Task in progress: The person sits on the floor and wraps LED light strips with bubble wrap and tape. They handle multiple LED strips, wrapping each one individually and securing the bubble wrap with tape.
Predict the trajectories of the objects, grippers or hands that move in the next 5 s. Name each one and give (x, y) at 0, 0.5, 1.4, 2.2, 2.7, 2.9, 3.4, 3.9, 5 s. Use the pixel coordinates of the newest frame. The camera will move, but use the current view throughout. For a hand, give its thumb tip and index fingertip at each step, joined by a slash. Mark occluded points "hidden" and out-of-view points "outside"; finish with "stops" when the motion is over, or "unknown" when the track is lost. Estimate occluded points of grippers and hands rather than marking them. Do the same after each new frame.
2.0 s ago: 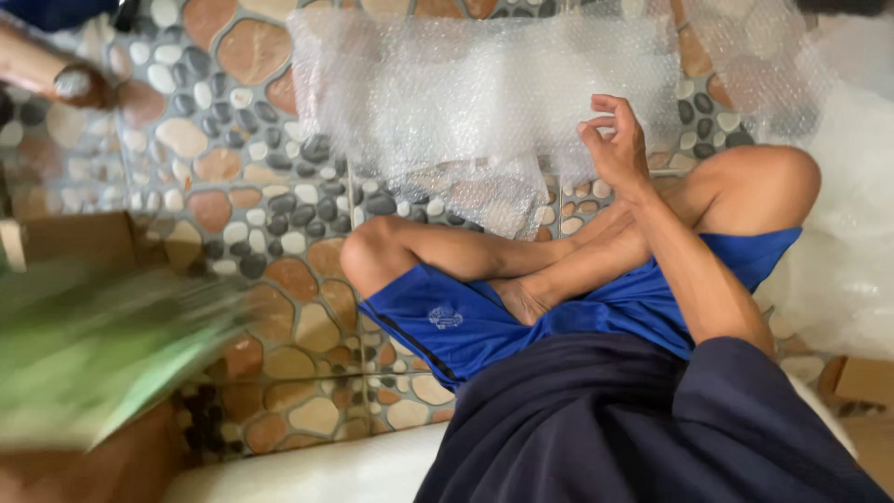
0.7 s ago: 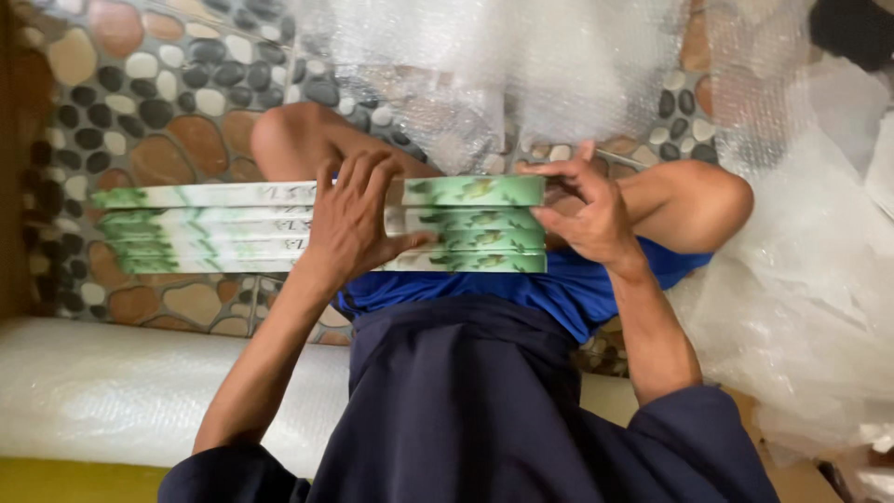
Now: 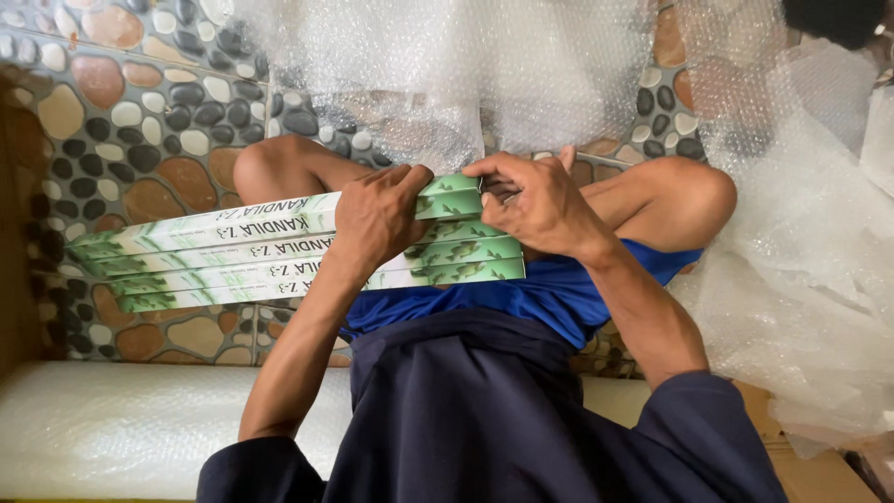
long green and white Kandila box: (286, 221) (304, 228) (289, 263) (276, 266) (289, 236) (291, 241) (289, 236) (346, 189) outside
left hand: (428, 221)/(418, 195) (418, 244)/(419, 212) (397, 294)/(402, 259) (406, 289)/(396, 261) (417, 241)/(412, 216) (423, 237)/(416, 210) (422, 230)/(426, 205) (296, 202)/(280, 175) outside
right hand: (490, 210)/(469, 181) (486, 200)/(460, 199) (450, 262)/(460, 234) (434, 284)/(445, 248) (481, 247)/(507, 192) (473, 246)/(480, 222) (463, 247)/(470, 236) (547, 164)/(570, 157) (523, 148)/(515, 122)

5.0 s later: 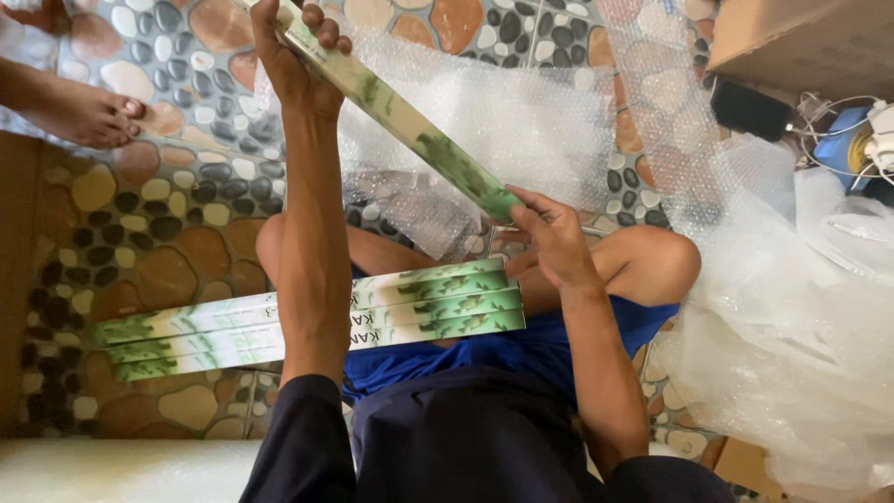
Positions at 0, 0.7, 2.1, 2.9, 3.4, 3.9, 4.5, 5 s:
long green and white Kandila box: (335, 67) (299, 86) (268, 96) (234, 104) (218, 97) (167, 53) (235, 133) (87, 131)
black LED light strip with cord: hidden hidden hidden hidden (512, 243) (723, 148) (648, 87) (649, 100)
left hand: outside (251, 17)/(255, 9) (247, 54)/(248, 63) (202, 49)/(204, 62) (223, 66)/(225, 76) (139, 13)/(149, 32) (234, 102)/(241, 112) (152, 142)/(94, 86)

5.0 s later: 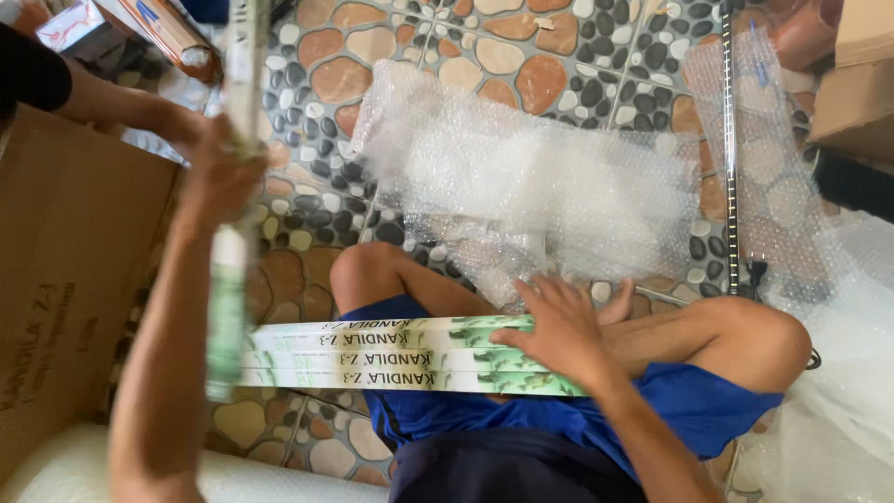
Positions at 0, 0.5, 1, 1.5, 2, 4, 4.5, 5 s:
long green and white Kandila box: (240, 154) (225, 223) stops
long green and white Kandila box: (374, 334) (405, 309) (412, 96) (459, 70) (355, 83) (251, 141) (278, 98) hidden
black LED light strip with cord: hidden hidden hidden hidden hidden hidden (551, 282) (848, 191)
left hand: (271, 175)/(239, 128) (345, 304)/(333, 248) (441, 151)/(440, 134) (453, 23)/(454, 29) (386, 70)/(364, 74) (256, 109)/(249, 122) (287, 70)/(282, 90) unknown
right hand: (487, 345)/(509, 294) (596, 286)/(598, 272) (582, 295)/(624, 212) (599, 316)/(625, 268) (580, 287)/(575, 257) unknown

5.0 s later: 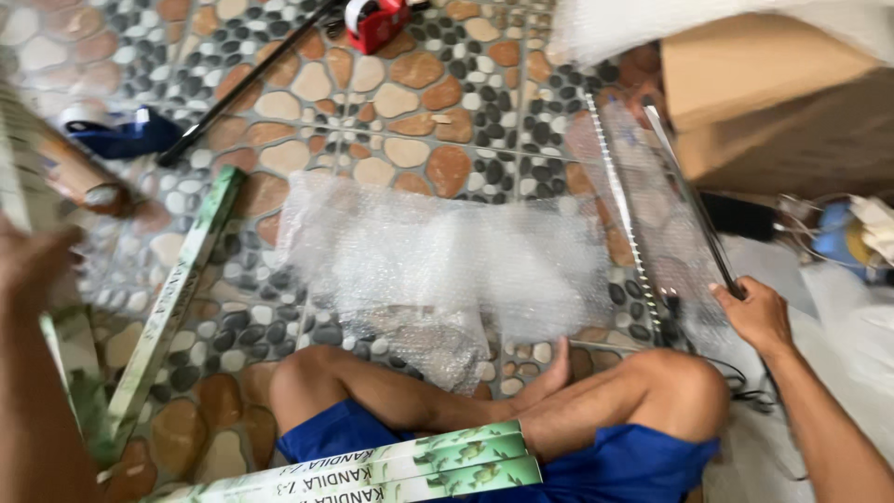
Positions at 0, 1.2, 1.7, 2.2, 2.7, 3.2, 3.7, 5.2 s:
pair of green and white Kandila boxes: (356, 479) (261, 250) (141, 343) (168, 351) (184, 349) (179, 351) (166, 349) (196, 367)
black LED light strip with cord: (705, 231) (645, 225) stops
right hand: (714, 290)/(738, 312) (558, 385)/(554, 356) (482, 406)/(465, 390) (484, 445)/(464, 395) (471, 443)/(491, 369) (480, 440)/(460, 413) (475, 415)/(464, 391) (484, 377)/(494, 367)

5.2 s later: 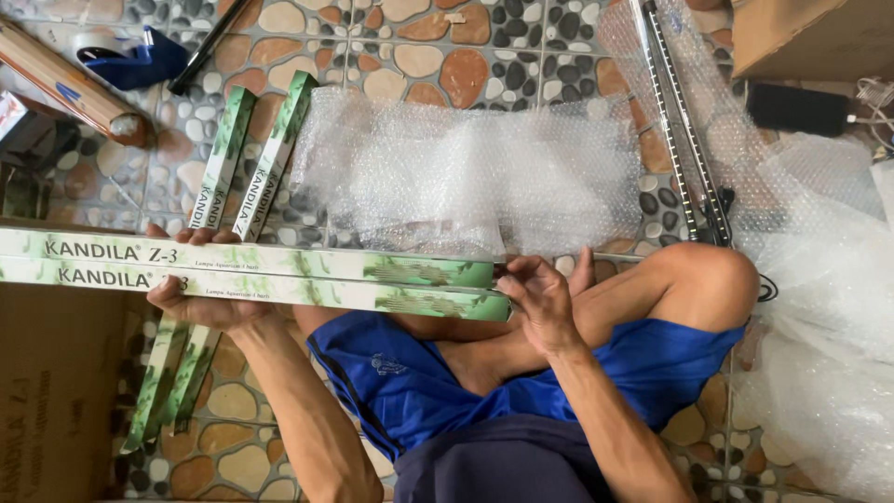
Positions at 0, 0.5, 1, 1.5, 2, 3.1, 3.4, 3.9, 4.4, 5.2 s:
pair of green and white Kandila boxes: (217, 272) (205, 224) (207, 225) (174, 218) (169, 171) (222, 199) (207, 194) (218, 166) (173, 174) (155, 154)
black LED light strip with cord: hidden hidden (474, 273) (538, 258) (623, 177) (731, 143) stops
black LED light strip with cord: hidden hidden hidden hidden hidden hidden hidden (577, 248) (620, 276) (729, 154)
left hand: (173, 286)/(154, 238) (162, 224)/(159, 173) (162, 225)/(162, 180) (119, 208)/(125, 176) (88, 153)/(108, 129) (185, 206)/(175, 178) (172, 205)/(159, 170) (182, 156)/(157, 124) (130, 159)/(130, 132) (180, 197)/(120, 154)
right hand: (504, 290)/(514, 281) (570, 295)/(604, 295) (810, 346)/(814, 315) (661, 299)/(654, 258) (682, 190)/(677, 175) (540, 218)/(545, 220) (544, 211)/(544, 197) (654, 276)/(655, 252) (768, 314)/(861, 292) (724, 167)/(737, 167)

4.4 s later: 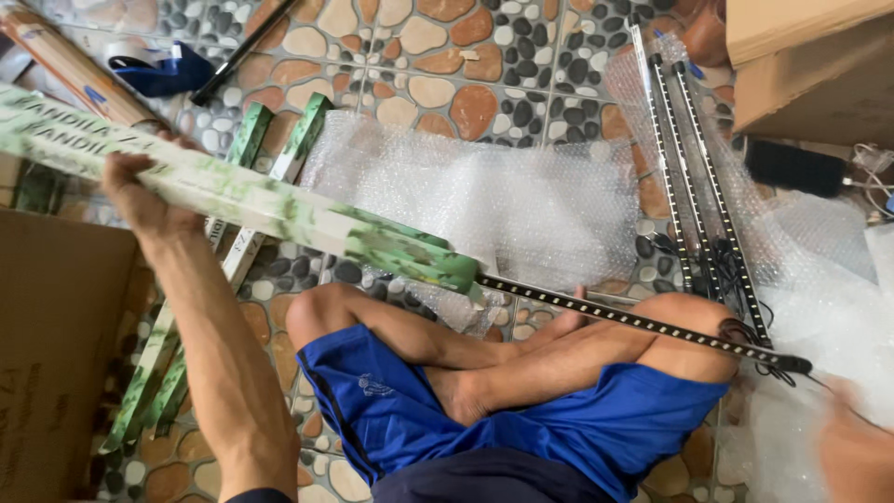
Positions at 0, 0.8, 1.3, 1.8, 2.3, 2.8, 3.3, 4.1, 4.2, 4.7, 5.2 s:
pair of green and white Kandila boxes: (189, 179) (174, 157) (232, 240) stops
black LED light strip with cord: (615, 316) (730, 206) (726, 203) stops
black LED light strip with cord: (249, 46) (249, 46) (249, 46) outside (302, 75) (488, 200) (463, 162) stops
red tape dispenser: outside outside outside outside outside outside outside (430, 31) (497, 73) (671, 276) (663, 270)
clear bubble wrap sheet: (468, 203) (468, 203) (468, 203) (468, 203) (468, 203) (468, 203) (468, 203) (468, 203) (468, 203) (460, 171) (481, 143)
left hand: (151, 166)/(154, 141) (193, 202)/(141, 156) (241, 133)/(205, 108) (257, 47)/(239, 47) (420, 214)/(408, 217) (427, 223)/(415, 189) (415, 204)/(407, 176) (414, 202)/(409, 179) (411, 201)/(406, 178) (443, 233)/(431, 200) (437, 193)/(432, 183)
right hand: (757, 368)/(847, 356) (723, 218)/(736, 218) unknown

